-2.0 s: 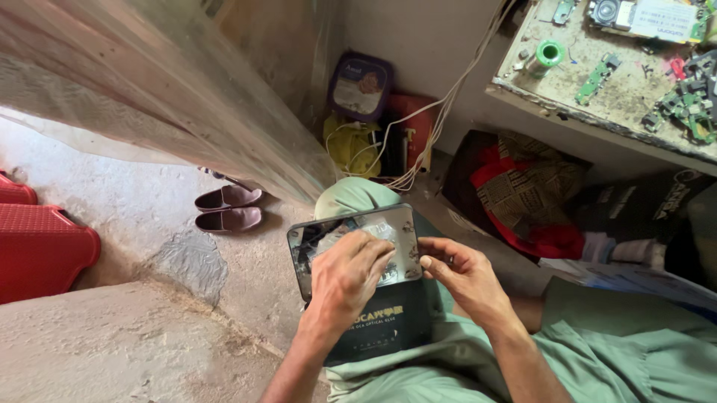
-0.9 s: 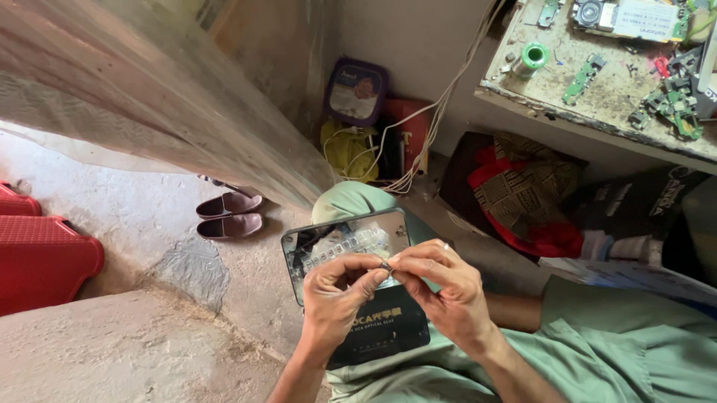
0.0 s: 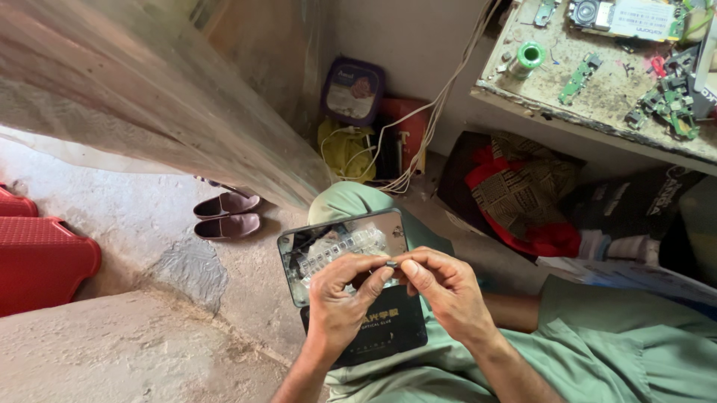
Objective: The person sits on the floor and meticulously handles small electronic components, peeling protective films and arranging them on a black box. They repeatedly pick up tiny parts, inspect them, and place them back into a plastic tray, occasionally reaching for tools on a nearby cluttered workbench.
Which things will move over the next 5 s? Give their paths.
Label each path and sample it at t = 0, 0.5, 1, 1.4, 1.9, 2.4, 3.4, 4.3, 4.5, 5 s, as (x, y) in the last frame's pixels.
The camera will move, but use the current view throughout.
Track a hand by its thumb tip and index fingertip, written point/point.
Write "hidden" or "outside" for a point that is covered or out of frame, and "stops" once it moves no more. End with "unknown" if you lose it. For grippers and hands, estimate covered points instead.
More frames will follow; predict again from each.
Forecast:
tiny metal connector: (392, 263) (572, 150) hidden hidden hidden hidden hidden hidden hidden hidden
left hand: (389, 272)/(385, 257) (374, 279)/(370, 257) (377, 276)/(376, 259) (378, 268)/(379, 250) (383, 274)/(395, 246) (392, 264)/(397, 249) (361, 256)/(365, 241) (367, 259)/(365, 250) (366, 270)/(368, 259) (366, 275)/(377, 263)
right hand: (410, 268)/(394, 266) (577, 162)/(578, 159) (687, 54)/(688, 53) (511, 207)/(512, 197) (405, 270)/(407, 244) stops

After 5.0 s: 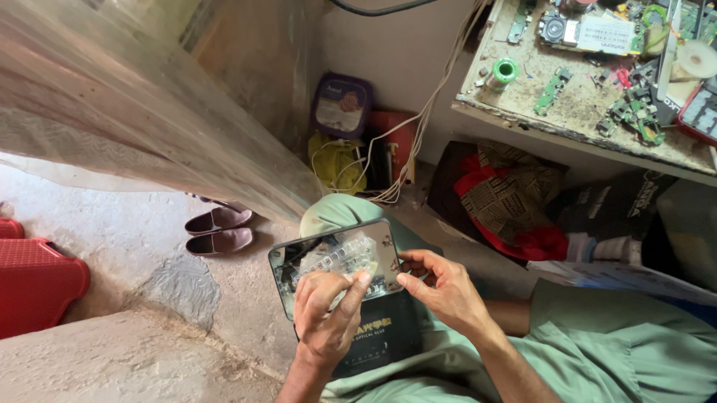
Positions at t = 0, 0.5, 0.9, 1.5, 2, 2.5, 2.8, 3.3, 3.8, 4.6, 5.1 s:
left hand: (358, 286)/(368, 273) (371, 259)/(377, 236) (381, 250)/(384, 230) (379, 267)/(374, 248) (378, 262)/(377, 249) (376, 256)/(368, 249) (378, 259)/(374, 241) (372, 259)/(372, 239) (366, 257)/(367, 243) (368, 254)/(363, 238) (368, 266)/(373, 262)

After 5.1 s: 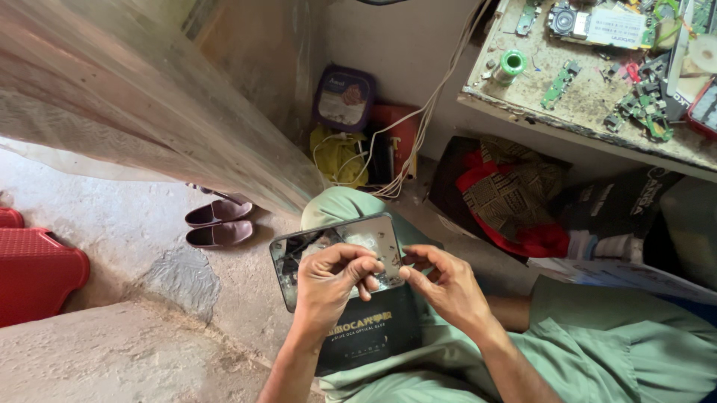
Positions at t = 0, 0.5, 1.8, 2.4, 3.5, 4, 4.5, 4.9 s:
tiny metal connector: (379, 262) (397, 265) hidden hidden hidden hidden hidden hidden
left hand: (369, 260)/(374, 257) (388, 266)/(395, 271) (371, 268)/(369, 249) (391, 268)/(390, 245) (374, 261)/(372, 248) (368, 259)/(367, 245) (372, 257)/(370, 245) (379, 266)/(382, 249)
right hand: (403, 271)/(407, 249) (403, 277)/(401, 260) (428, 260)/(432, 236) (399, 270)/(398, 249) (394, 272)/(394, 251) (397, 271)/(396, 249) (400, 272)/(399, 254) (402, 272)/(400, 260)

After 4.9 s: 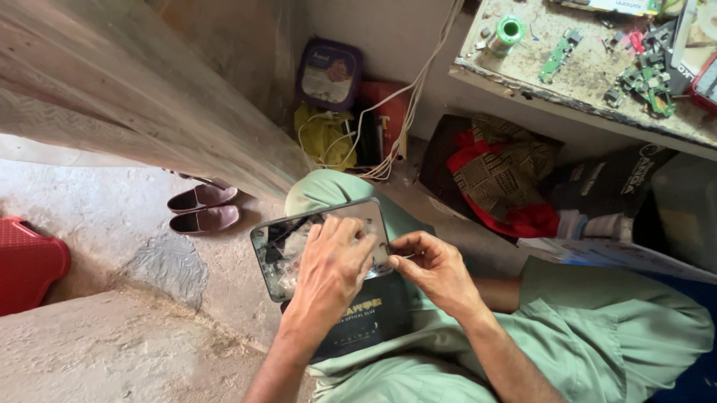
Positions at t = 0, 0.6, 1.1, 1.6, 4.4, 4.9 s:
left hand: (372, 255)/(375, 238) (376, 259)/(374, 240) (372, 251)/(366, 240) (363, 265)/(373, 246) (361, 207)/(360, 178) (342, 260)/(337, 230)
right hand: (395, 261)/(393, 248) (397, 264)/(395, 248) (396, 265)/(394, 251) (394, 264)/(393, 249) outside (425, 260)/(421, 243)

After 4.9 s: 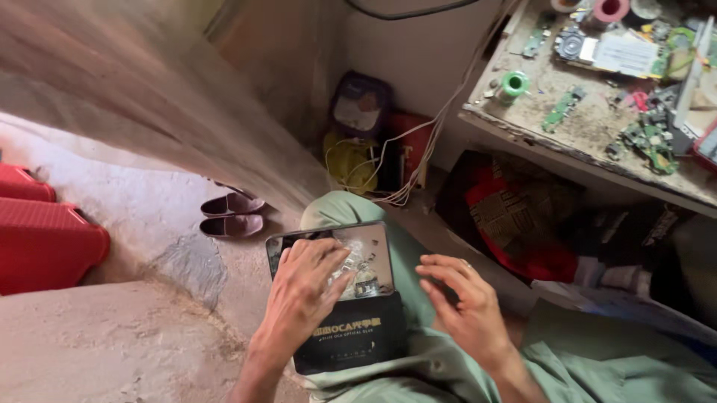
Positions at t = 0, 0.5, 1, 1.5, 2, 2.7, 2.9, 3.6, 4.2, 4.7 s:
open metal tin of parts: (330, 263) (319, 266) stops
left hand: (348, 278)/(346, 250) (357, 291)/(359, 278) (354, 291)/(359, 276) (353, 278)/(346, 269) (328, 302)/(326, 275) (324, 283)/(314, 259) (328, 274)/(316, 262) (336, 283)/(345, 260) (337, 284)/(345, 262) (357, 294)/(358, 274)
right hand: (424, 286)/(422, 269) (383, 288)/(388, 267) (387, 287)/(388, 271) (388, 287)/(388, 273) (386, 288)/(388, 276) (361, 291)/(362, 263) (355, 295)/(355, 273) (365, 277)/(365, 259) (372, 257)/(374, 247) (398, 279)/(391, 275)

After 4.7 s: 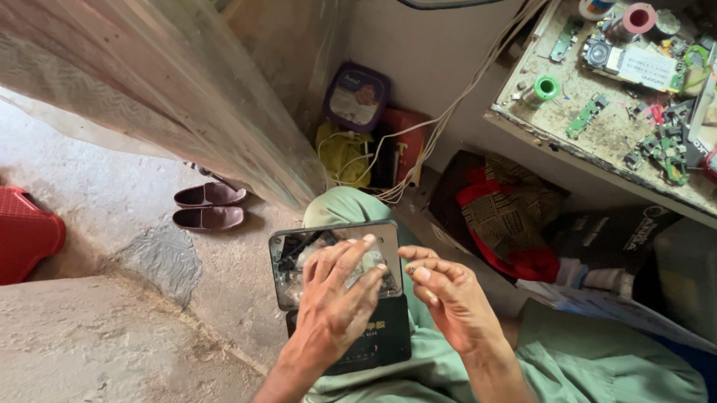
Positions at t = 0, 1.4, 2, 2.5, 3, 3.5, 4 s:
tiny metal connector: (410, 270) (406, 280) (403, 279) stops
left hand: (378, 289)/(382, 268) (404, 288)/(399, 279) (399, 286)/(396, 276) (395, 286)/(391, 277) (399, 289)/(394, 276) (399, 287)/(392, 276) (397, 283)/(390, 274)
right hand: (418, 275)/(410, 270) (417, 286)/(407, 273) (410, 288)/(403, 277) (404, 292)/(401, 276) (406, 285)/(399, 275) stops

